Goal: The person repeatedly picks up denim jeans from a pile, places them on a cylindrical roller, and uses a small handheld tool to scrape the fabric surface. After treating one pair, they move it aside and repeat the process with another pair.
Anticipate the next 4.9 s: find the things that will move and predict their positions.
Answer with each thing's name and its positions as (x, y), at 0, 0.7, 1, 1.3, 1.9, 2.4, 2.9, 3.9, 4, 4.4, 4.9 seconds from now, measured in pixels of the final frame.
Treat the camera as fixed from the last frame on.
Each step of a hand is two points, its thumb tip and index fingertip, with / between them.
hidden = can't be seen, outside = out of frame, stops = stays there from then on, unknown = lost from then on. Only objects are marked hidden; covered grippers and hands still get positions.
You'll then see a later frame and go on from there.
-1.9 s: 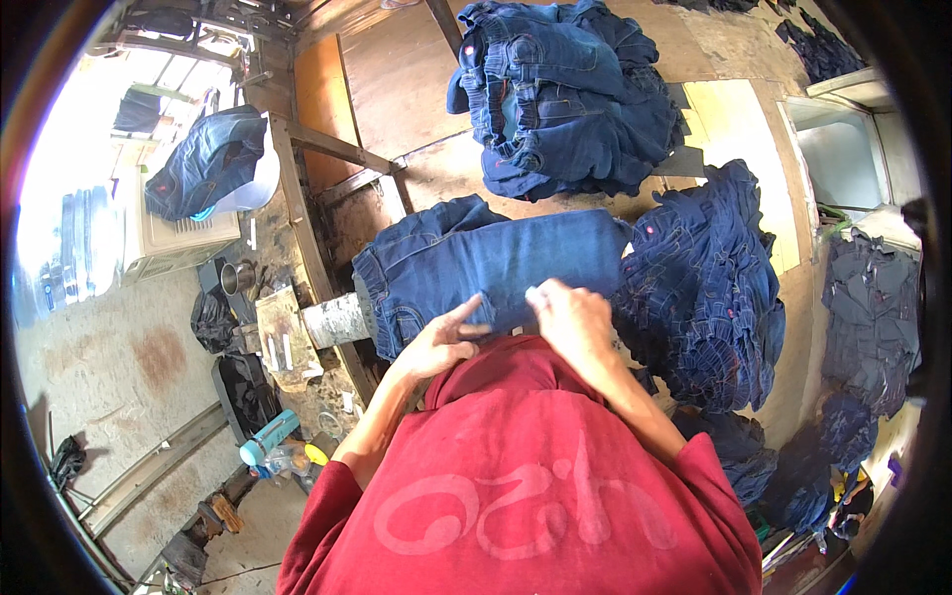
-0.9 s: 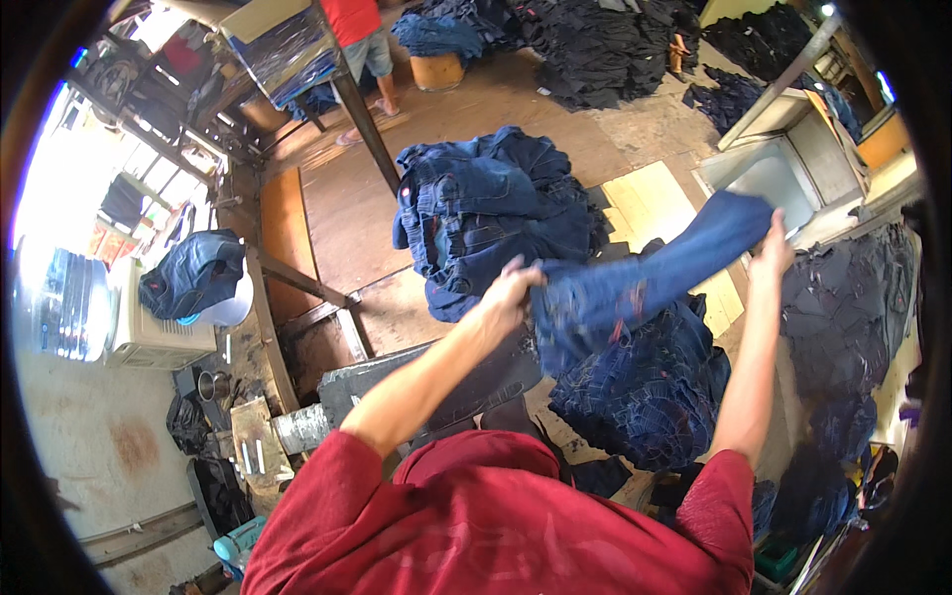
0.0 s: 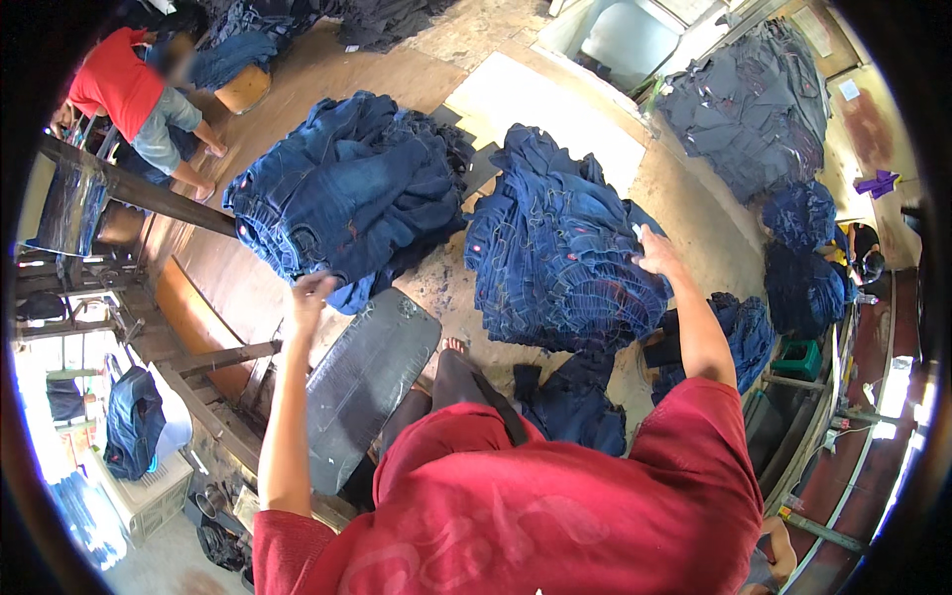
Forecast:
blue denim jeans: (568, 253) (496, 247) (420, 324) (376, 392) (422, 344) (433, 331) (408, 364) (416, 397) (419, 405) (421, 419) (419, 421)
small white scraping tool: (638, 231) (432, 321) (435, 380) (481, 323) (580, 197) (392, 285) (316, 383) (363, 370) (362, 366) (360, 364) (353, 351)
left hand: (329, 279)/(326, 275) (372, 250)/(393, 242) (302, 410)/(312, 396) (272, 451)/(275, 452) (462, 346)/(440, 299) (475, 343)/(462, 310) (477, 350)/(469, 320) (367, 356)/(360, 357) (371, 358)/(361, 358) (364, 344)/(342, 355) (357, 334)/(352, 332)
right hand: (634, 261)/(643, 236) (431, 339)/(441, 319) (418, 389)/(437, 385) (451, 292)/(438, 325) (537, 176)/(546, 175) (344, 287)/(370, 296) (302, 373)/(307, 372) (373, 381)/(363, 371) (372, 377)/(363, 368) (366, 372)/(359, 363) (359, 361)/(354, 352)

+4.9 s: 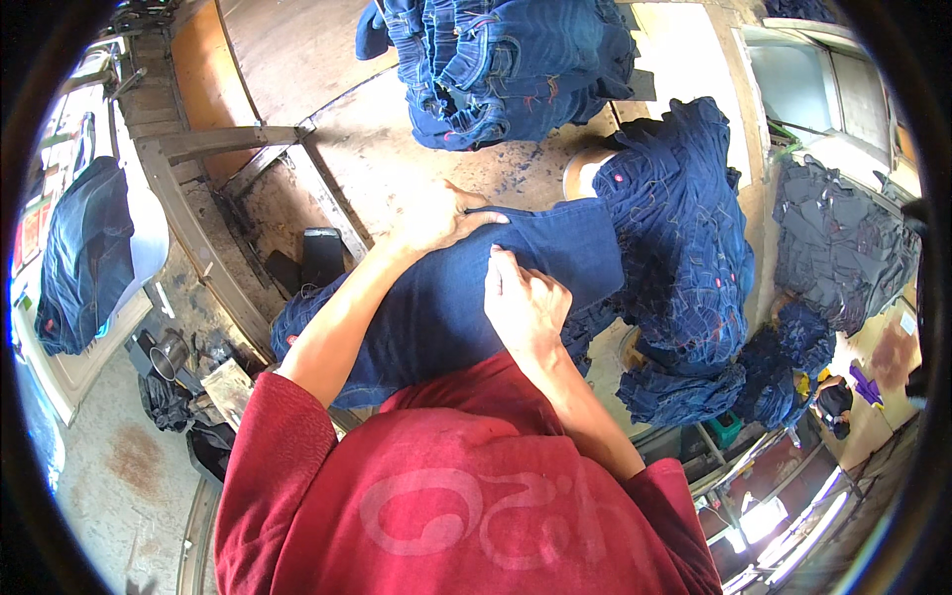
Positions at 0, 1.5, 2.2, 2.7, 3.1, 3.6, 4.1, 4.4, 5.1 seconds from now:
blue denim jeans: (446, 302) (453, 301) (455, 299) (456, 302) (451, 301) (461, 302) (476, 285) (459, 306) (438, 292)
small white scraping tool: (495, 250) (506, 270) (512, 270) (514, 266) (503, 255) (647, 296) (667, 236) (676, 228) (412, 297)
left hand: (501, 223)/(487, 211) (506, 222)/(487, 214) (506, 221)/(484, 215) (505, 222)/(488, 212) (508, 221)/(487, 214) (483, 213)/(473, 196) (457, 357)/(434, 303) (448, 313)/(396, 253) (417, 265)/(415, 248)
right hand: (498, 267)/(498, 253) (510, 289)/(510, 283) (515, 283)/(514, 277) (516, 282)/(517, 279) (503, 267)/(504, 260) (638, 278)/(640, 277) (652, 216)/(652, 242) (674, 222)/(662, 236) (417, 310)/(414, 299)

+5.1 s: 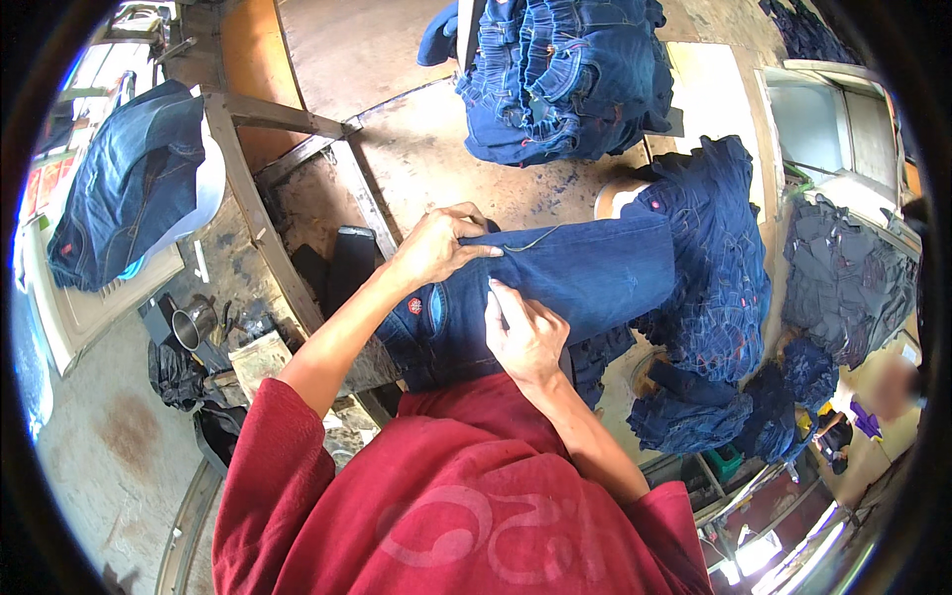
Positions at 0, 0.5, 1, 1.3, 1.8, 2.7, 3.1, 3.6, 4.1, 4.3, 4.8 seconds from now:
small white scraping tool: (492, 283) (492, 277) (498, 290) (499, 285) (500, 274) (504, 273) (504, 291) (509, 303) (509, 288) (512, 296) (514, 288)
right hand: (495, 296)/(495, 285) (495, 292)/(494, 286) (500, 300)/(500, 291) (499, 295)/(499, 289) (501, 292)/(502, 286) (506, 287)/(507, 284) (508, 306)/(508, 302) (509, 309)/(509, 304) (512, 303)/(512, 298) stops

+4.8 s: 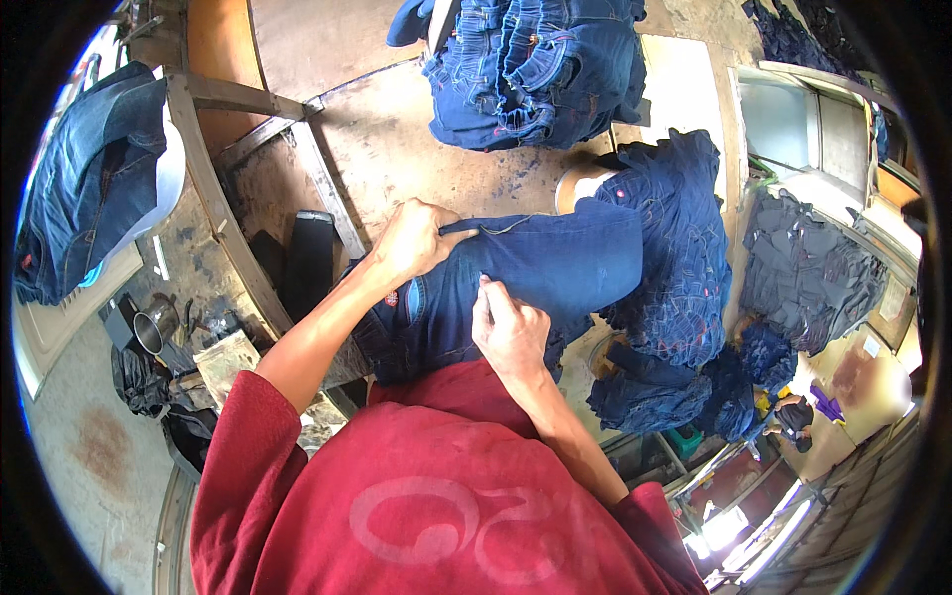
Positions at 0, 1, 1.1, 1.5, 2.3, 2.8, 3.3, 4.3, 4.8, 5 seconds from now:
blue denim jeans: (497, 272) (492, 287) (500, 296) (506, 298) (497, 310) (497, 310) (499, 315) (501, 301) stops
small white scraping tool: (485, 280) (584, 302) (588, 309) (586, 336) (552, 360) (529, 371) (496, 388) (490, 367) (501, 367) (497, 358)
left hand: (468, 236)/(459, 224) (398, 358)/(379, 329) (390, 371)/(393, 335) (459, 342)/(483, 337) (450, 381)/(458, 353) (447, 379)/(455, 348) (453, 387)/(456, 362) (456, 383)/(451, 338) stops
right hand: (485, 294)/(484, 288) (582, 311)/(581, 296) (590, 315)/(585, 306) (587, 342)/(586, 328) (554, 367)/(550, 355) (533, 378)/(532, 370) (499, 385)/(509, 392) (489, 376)/(503, 378) (506, 373)/(516, 362) (504, 365)/(512, 353)

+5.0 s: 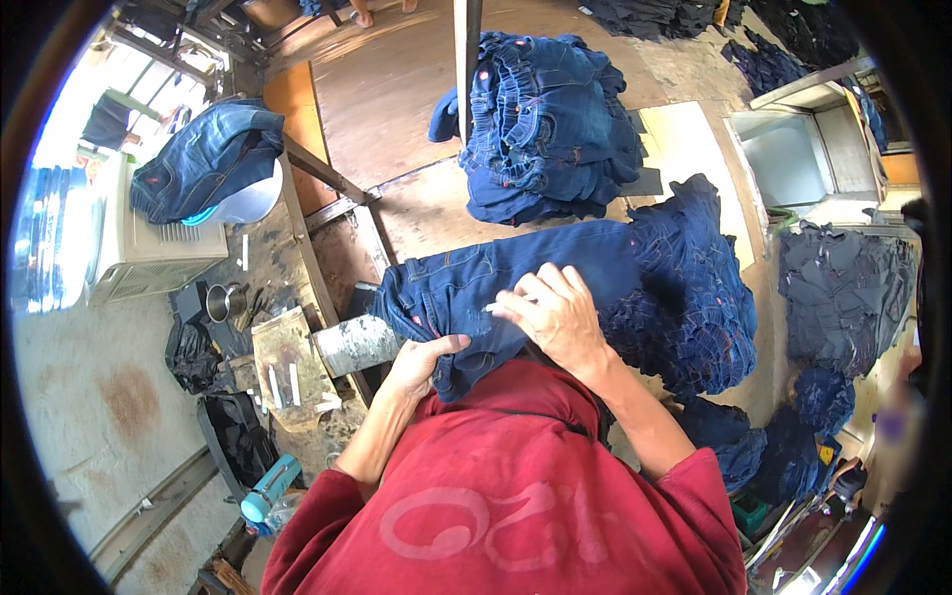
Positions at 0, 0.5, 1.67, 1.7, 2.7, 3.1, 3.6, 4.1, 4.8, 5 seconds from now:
blue denim jeans: (498, 283) (492, 287) (503, 290) (501, 287) (531, 271) (537, 272) stops
small white scraping tool: (495, 308) (488, 309) (540, 243) (553, 237) (598, 250) (596, 296) (599, 299) (610, 300) (592, 300) (588, 300)
left hand: (464, 344)/(465, 317) (464, 344)/(461, 316) (439, 282)/(427, 272) (427, 257)/(416, 260) (550, 307)/(535, 295) (549, 307)/(541, 301) (542, 310)/(532, 297) (558, 301)/(558, 301) (557, 304)/(559, 306) (556, 308)/(556, 309)
right hand: (501, 314)/(507, 304) (492, 313)/(498, 300) (538, 253)/(545, 259) (554, 240)/(559, 251) (599, 244)/(585, 252) (580, 300)/(581, 302) (584, 298)/(583, 306) (595, 296)/(596, 312) (582, 299)/(583, 307) (579, 302)/(581, 309)

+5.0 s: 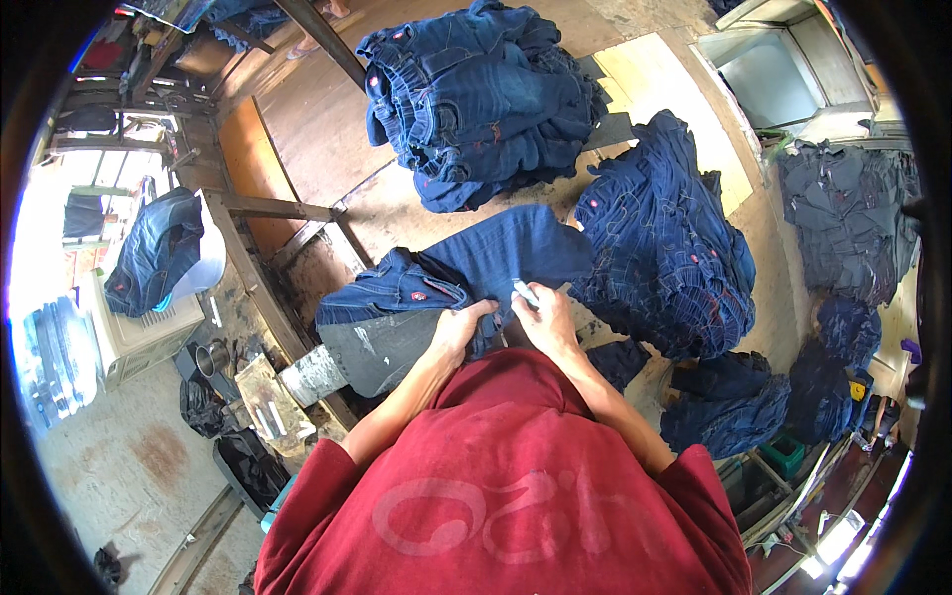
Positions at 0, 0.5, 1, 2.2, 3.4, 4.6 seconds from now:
blue denim jeans: (469, 268) (463, 272) (461, 273) (459, 275) (540, 224) (436, 304)
small white scraping tool: (525, 292) (533, 287) (503, 314) (513, 306) (594, 301) (489, 324)
left hand: (491, 307)/(494, 307) (486, 315)/(495, 308) (468, 333)/(475, 327) (467, 335)/(477, 323) (520, 215)/(541, 210) (313, 315)/(288, 299)
right hand: (514, 297)/(521, 302) (520, 289)/(529, 291) (503, 316)/(511, 312) (496, 310)/(498, 306) (556, 304)/(588, 296) (487, 333)/(493, 324)

